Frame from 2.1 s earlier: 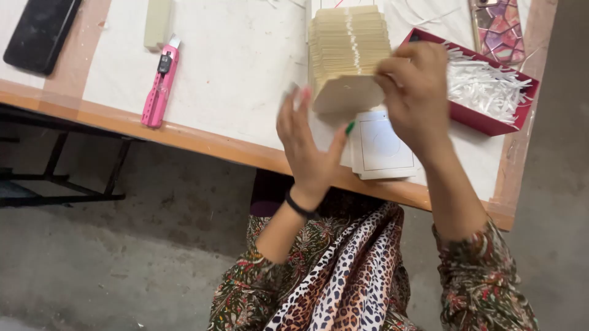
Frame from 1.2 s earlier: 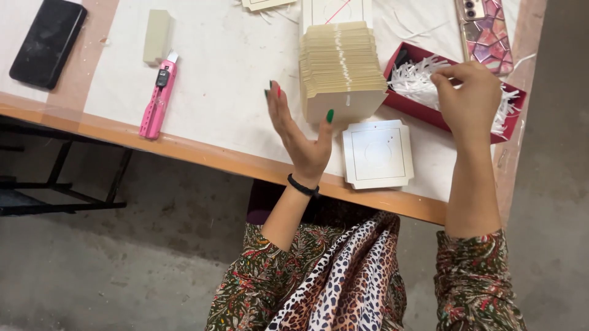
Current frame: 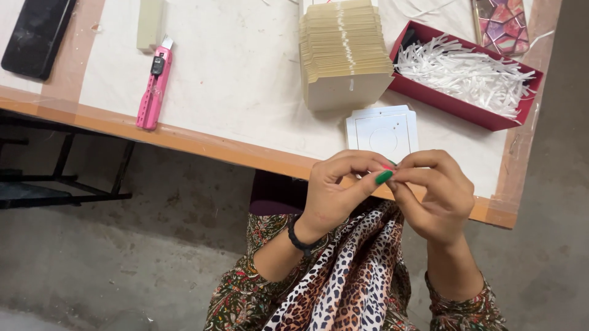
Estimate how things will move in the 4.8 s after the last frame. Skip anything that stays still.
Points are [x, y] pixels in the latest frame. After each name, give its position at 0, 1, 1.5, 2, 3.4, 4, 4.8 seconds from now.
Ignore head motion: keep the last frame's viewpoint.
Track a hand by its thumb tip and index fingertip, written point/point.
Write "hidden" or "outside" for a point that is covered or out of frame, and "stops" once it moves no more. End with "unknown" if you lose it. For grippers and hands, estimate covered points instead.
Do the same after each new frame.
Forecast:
cream notched card: [382, 138] [382, 138] [382, 138] [382, 138] [398, 165] [386, 170] [399, 169]
short white ribbon: [393, 175] [380, 174] [386, 175] [383, 176] [398, 181] [379, 184] [403, 175]
left hand: [379, 174]/[381, 172] [376, 176]/[377, 169] [377, 180]/[382, 169] [375, 181]/[377, 175] [366, 165]/[376, 151] [377, 185]/[369, 168] [368, 177]/[375, 165]
right hand: [386, 181]/[395, 174] [381, 182]/[381, 174] [382, 183]/[383, 175] [377, 185]/[377, 178] [396, 181]/[401, 179] [378, 184]/[385, 182] [409, 176]/[408, 181]

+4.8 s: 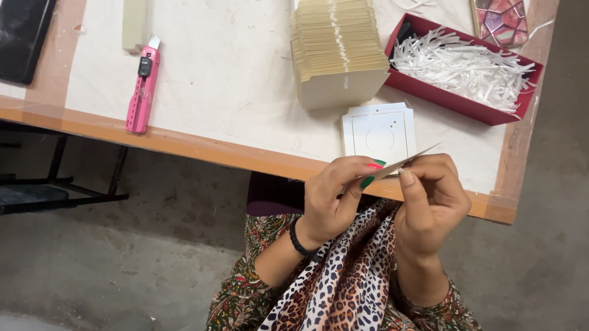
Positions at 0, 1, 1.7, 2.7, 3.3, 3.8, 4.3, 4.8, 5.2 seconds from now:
cream notched card: [396, 166] [386, 128] [382, 158] [384, 153] [351, 146] [357, 143] [347, 141] [338, 113] [328, 84]
short white ribbon: [400, 171] [408, 170] [383, 187] [381, 180] [378, 189] [373, 187] [368, 183] [341, 106] [343, 95]
left hand: [364, 175]/[371, 163] [393, 227]/[396, 185] [374, 183]/[363, 175] [378, 180]/[372, 173] [369, 187]/[357, 182] [366, 183]/[356, 178] [362, 182]/[352, 176] [342, 147]/[329, 129] [319, 116]/[272, 84]
right hand: [407, 173]/[406, 178] [418, 174]/[413, 171] [385, 194]/[384, 186] [393, 179]/[391, 182] [376, 196]/[384, 187] [376, 194]/[385, 185] [372, 190]/[378, 183] [383, 109]/[386, 106] [354, 67]/[350, 64]

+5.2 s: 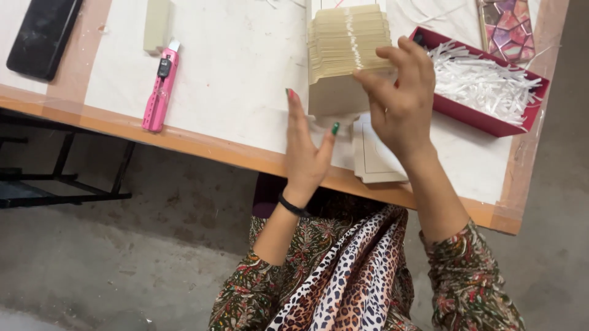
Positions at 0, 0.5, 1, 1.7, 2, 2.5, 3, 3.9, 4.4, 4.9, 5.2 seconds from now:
cream notched card: [345, 95] [358, 101] [363, 98] [363, 85] [356, 85] [354, 88] [358, 87] [360, 100] stops
thick stack of cream cards: [349, 44] [349, 44] [349, 44] [356, 42] [349, 41] [351, 43] [356, 38] [357, 55] stops
short white ribbon: [359, 105] [362, 94] [369, 96] [365, 77] [358, 74] [360, 74] [361, 75] [363, 93] stops
short white ribbon: hidden hidden hidden hidden hidden hidden hidden hidden [414, 185] [393, 198] [392, 202]
left hand: [332, 125]/[289, 93] [355, 137]/[309, 106] [357, 118]/[298, 84] [354, 92]/[291, 50] [347, 92]/[292, 42] [351, 92]/[301, 47] [352, 95]/[291, 40] [335, 157]/[310, 132] [398, 197]/[411, 200] [393, 220]/[393, 209] [389, 208]/[389, 198]
right hand: [369, 79]/[366, 76] [364, 139]/[406, 78] [425, 118]/[428, 116] [411, 111]/[428, 85] [358, 96]/[398, 17] [358, 73]/[382, 20] [374, 76]/[400, 13] [425, 125]/[426, 126] [420, 185]/[418, 191] [400, 197]/[399, 197] [394, 203]/[394, 198]

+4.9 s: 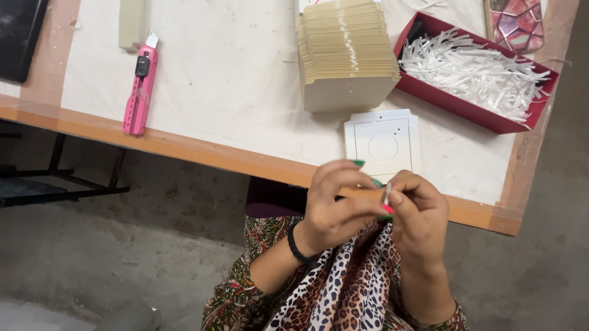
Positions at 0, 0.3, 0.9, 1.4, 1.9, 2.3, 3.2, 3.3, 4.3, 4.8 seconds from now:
cream notched card: [382, 147] [382, 147] [382, 147] [375, 146] [396, 162] [407, 176] [407, 174] [406, 176] [395, 161] [384, 139]
short white ribbon: [387, 195] [385, 200] [377, 198] [383, 123] [406, 157] [396, 185] [394, 188] [403, 186] stops
left hand: [386, 219]/[385, 209] [382, 206]/[382, 196] [374, 194]/[361, 157] [350, 167]/[348, 144] [380, 148]/[387, 123] [383, 186]/[389, 175] [378, 186]/[388, 177] [380, 189]/[389, 175] [390, 213]/[399, 203] [396, 236]/[396, 205]
right hand: [394, 194]/[393, 193] [387, 201]/[388, 195] [377, 200]/[379, 190] [391, 128]/[393, 122] [407, 152]/[409, 150] [398, 181]/[406, 179] [390, 191]/[396, 182] [405, 189]/[406, 185] [416, 193]/[412, 193] [409, 194]/[405, 190]

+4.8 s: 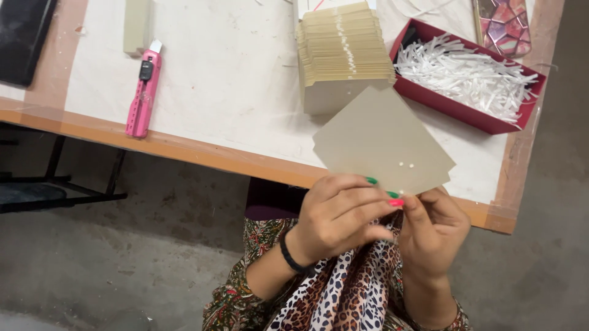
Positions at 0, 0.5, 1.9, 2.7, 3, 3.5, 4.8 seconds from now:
cream notched card: [383, 143] [368, 148] [386, 178] [386, 177] [386, 173] [367, 158] [365, 154]
short white ribbon: [402, 194] [382, 193] [380, 205] stops
left hand: [396, 238]/[395, 207] [380, 193]/[375, 186] [365, 196]/[371, 199] [375, 203]/[375, 199] [368, 199]/[371, 195] [372, 202]/[366, 192] [373, 201]/[364, 194]
right hand: [408, 197]/[404, 193] [393, 199]/[392, 195] [390, 209]/[388, 205] [392, 208]/[389, 206] [391, 207]/[393, 202] [383, 212]/[384, 195] [380, 207]/[388, 197]

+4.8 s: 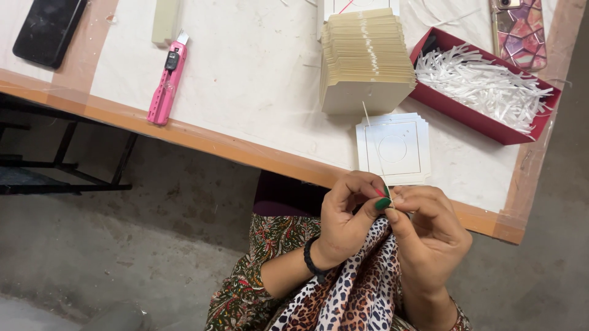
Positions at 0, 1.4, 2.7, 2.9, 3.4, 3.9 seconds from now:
cream notched card: [378, 156] [381, 90] [375, 95] stops
short white ribbon: [390, 204] hidden [381, 87] stops
short white ribbon: hidden hidden [467, 64] [464, 108] [396, 183] [384, 207]
left hand: [383, 202]/[374, 196] [364, 100]/[299, 62] [354, 102]/[307, 67] [348, 130]/[327, 107] [390, 187]/[388, 177] [382, 189]/[383, 189]
right hand: [390, 209]/[399, 199] [383, 117]/[429, 63] [473, 71]/[473, 68] [468, 110]/[468, 109] [397, 189]/[398, 185] [383, 213]/[392, 208]

